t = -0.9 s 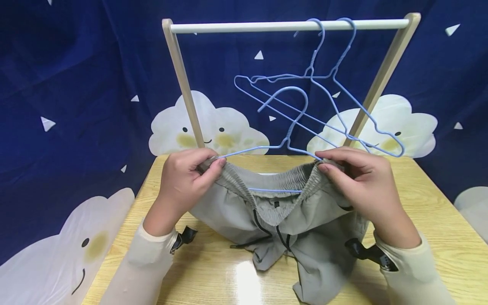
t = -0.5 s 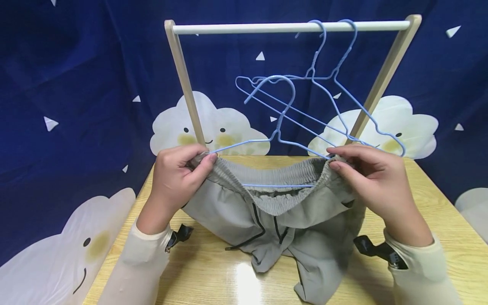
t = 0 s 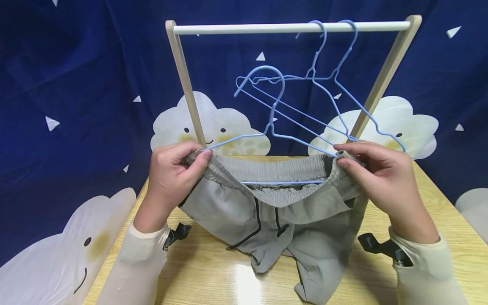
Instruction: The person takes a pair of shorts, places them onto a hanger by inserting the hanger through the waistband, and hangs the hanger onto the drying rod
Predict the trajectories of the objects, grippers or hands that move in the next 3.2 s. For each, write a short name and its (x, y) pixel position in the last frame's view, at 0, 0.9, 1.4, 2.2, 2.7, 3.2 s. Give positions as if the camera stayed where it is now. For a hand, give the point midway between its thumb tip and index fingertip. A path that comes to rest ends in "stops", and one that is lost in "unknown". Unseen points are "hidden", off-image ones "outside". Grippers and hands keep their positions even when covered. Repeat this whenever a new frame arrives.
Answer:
gray shorts: (279, 220) (279, 220) (283, 215) (300, 191) (281, 159) (264, 165)
blue wire hanger: (270, 142) (271, 141) (274, 135) (312, 91) (284, 48) (259, 70)
left hand: (210, 155) (213, 155) (218, 149) (214, 138) (216, 141) (217, 142)
right hand: (341, 157) (346, 158) (354, 151) (384, 131) (358, 87) (318, 103)

